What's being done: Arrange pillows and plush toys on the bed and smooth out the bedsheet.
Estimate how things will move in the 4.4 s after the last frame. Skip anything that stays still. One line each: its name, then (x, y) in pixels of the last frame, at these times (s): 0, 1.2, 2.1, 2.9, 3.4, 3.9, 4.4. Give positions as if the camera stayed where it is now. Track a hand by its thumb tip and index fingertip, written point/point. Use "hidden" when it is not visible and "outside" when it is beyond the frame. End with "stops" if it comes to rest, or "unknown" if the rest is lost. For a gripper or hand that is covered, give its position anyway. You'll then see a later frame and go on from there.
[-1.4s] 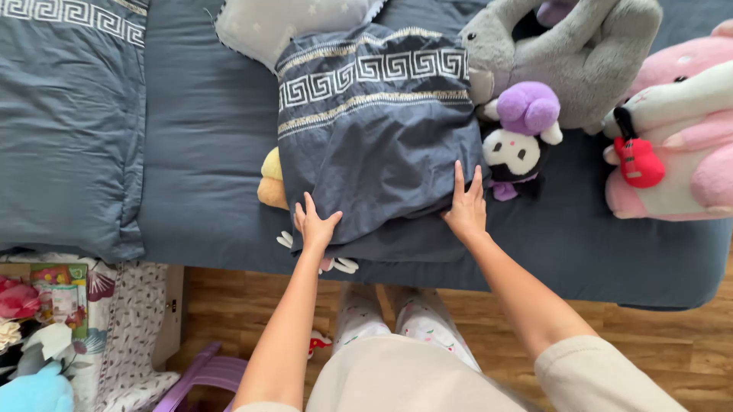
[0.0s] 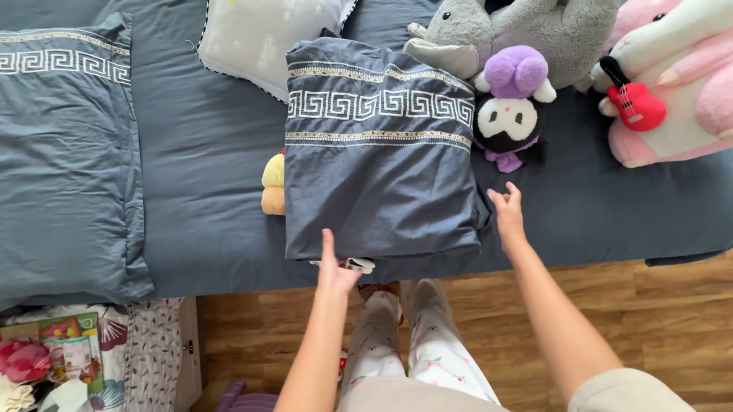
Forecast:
folded blue patterned blanket: (380, 154) (378, 139) outside (0, 207) outside outside outside
left hand: (323, 230)/(348, 238) (377, 174)/(389, 170) outside outside/(10, 274) outside outside outside
right hand: (493, 194)/(507, 182) (480, 112)/(436, 125) outside (48, 142)/(55, 137) (45, 100)/(61, 100) (19, 100)/(25, 63) (19, 129)/(17, 97)

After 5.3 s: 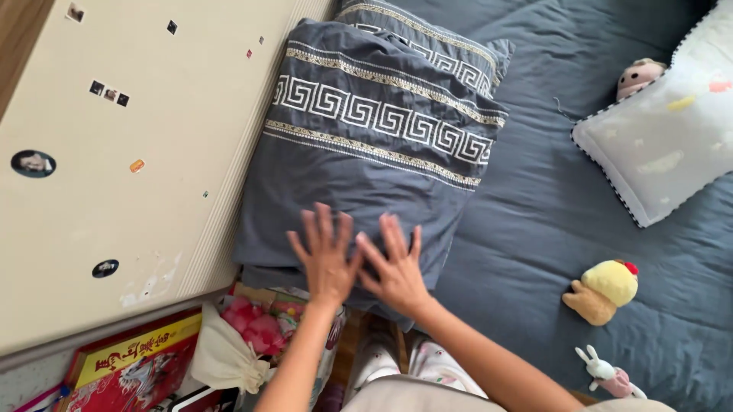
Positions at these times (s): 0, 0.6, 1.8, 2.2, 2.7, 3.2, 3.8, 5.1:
small white pillow: (670, 126) (670, 126) (724, 139) (527, 215) (569, 231) (713, 287) (557, 278) (399, 138)
left hand: (350, 240)/(322, 209) (384, 257)/(369, 215) (622, 213)/(588, 209) (459, 247)/(443, 254) (477, 292)/(453, 284) (463, 248)/(467, 245) (479, 295)/(435, 280) (296, 263)/(285, 247)
right hand: (360, 274)/(360, 236) (567, 281)/(572, 256) outside (608, 303)/(595, 294) (655, 215)/(639, 207) (714, 261)/(685, 207) (594, 279)/(605, 247) outside

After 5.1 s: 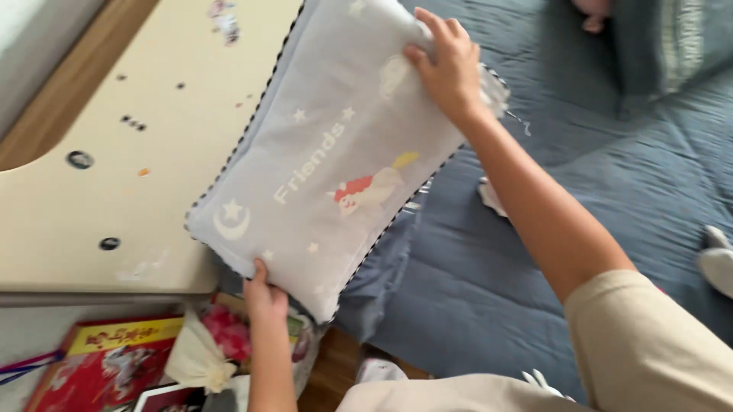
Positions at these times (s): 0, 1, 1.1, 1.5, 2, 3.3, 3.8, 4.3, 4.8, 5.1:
small white pillow: (338, 154) (314, 173) stops
pink dinosaur plush: (493, 197) (493, 197) (493, 197) (523, 204) (500, 221) (219, 192) (218, 176) (213, 179) stops
left hand: (259, 259)/(255, 249) (339, 231)/(305, 182) (333, 228)/(300, 183) (383, 205)/(389, 190) (454, 241)/(446, 227) (268, 204)/(221, 204) (266, 195)/(219, 197) (323, 204)/(266, 223) (503, 337)/(483, 316) (512, 355)/(496, 341)
right hand: (409, 52)/(420, 12) (314, 170)/(314, 141) (358, 161)/(356, 139) (539, 218)/(563, 188) (518, 238)/(533, 229) (276, 216)/(258, 174) (303, 227)/(293, 188) (432, 267)/(438, 225) (546, 389)/(562, 373) (529, 401)/(548, 371)

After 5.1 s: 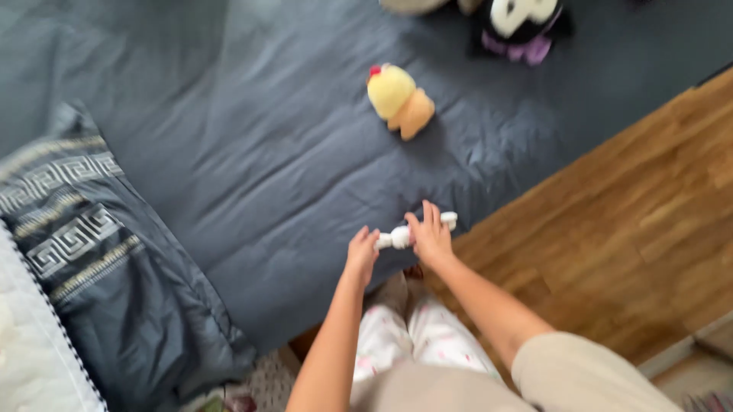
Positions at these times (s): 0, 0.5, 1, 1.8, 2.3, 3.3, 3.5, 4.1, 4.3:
small white bunny in pink dress: (415, 233) (368, 149) (406, 88) (374, 123) (103, 316) outside outside outside outside
yellow and tan plush: (399, 101) (399, 101) (397, 72) (367, 109) (88, 279) outside outside outside outside
black and purple Kuromi plush: (521, 23) (521, 23) (521, 23) outside (223, 111) outside outside outside outside
left hand: (378, 235)/(369, 232) (364, 138)/(365, 142) (395, 87)/(401, 91) (361, 124)/(369, 123) (102, 307)/(126, 274) outside outside outside outside
right hand: (418, 252)/(407, 217) (375, 142)/(377, 139) (430, 83)/(411, 78) (546, 9)/outside (215, 16)/(186, 17) outside outside outside outside

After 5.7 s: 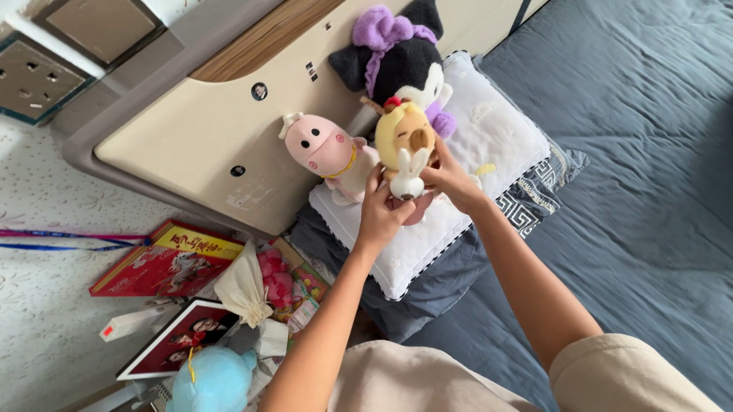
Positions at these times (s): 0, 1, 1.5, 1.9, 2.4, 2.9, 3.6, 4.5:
pink dinosaur plush: (329, 154) (324, 145) (337, 133) (341, 137) (341, 137) (341, 137) (341, 137) hidden
small white bunny in pink dress: (410, 189) (363, 167) (374, 171) (373, 186) (395, 188) (386, 189) (380, 192) hidden
left hand: (410, 201)/(405, 174) (366, 178)/(352, 164) (374, 184)/(365, 167) (385, 198)/(364, 188) (409, 208)/(370, 183) (386, 201)/(382, 194) (385, 197)/(372, 190) outside
right hand: (416, 170)/(423, 128) (385, 171)/(420, 129) (401, 180)/(431, 125) (404, 180)/(434, 126) (392, 196)/(383, 174) (390, 190)/(372, 161) (467, 265)/(463, 243) outside

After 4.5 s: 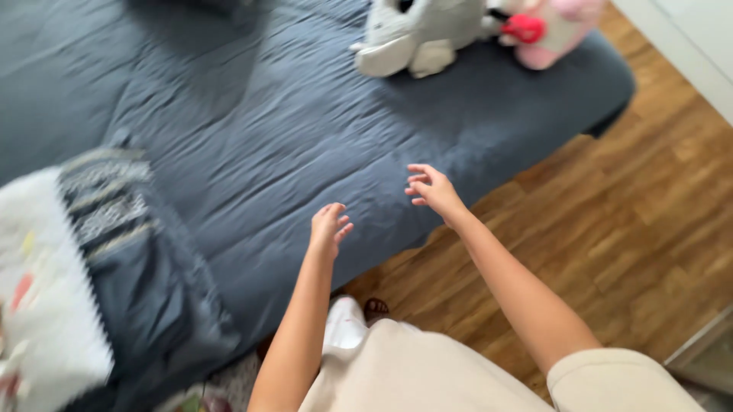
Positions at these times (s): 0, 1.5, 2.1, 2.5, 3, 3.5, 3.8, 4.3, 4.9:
blue-gray bedsheet: (298, 126) (298, 126) (298, 126) (298, 126) (298, 126) (298, 126) (515, 52) (489, 69) outside
left hand: (341, 206)/(337, 203) (615, 30)/(614, 33) (606, 9)/(600, 12) (592, 4)/(581, 9) outside/(577, 10) (582, 47)/(575, 49) (585, 48)/(577, 53) (593, 45)/(579, 55) (620, 17)/(593, 30)
right hand: (414, 183)/(409, 167) outside outside outside outside (555, 34)/(550, 44) (542, 39)/(543, 48) (514, 56)/(513, 57) outside

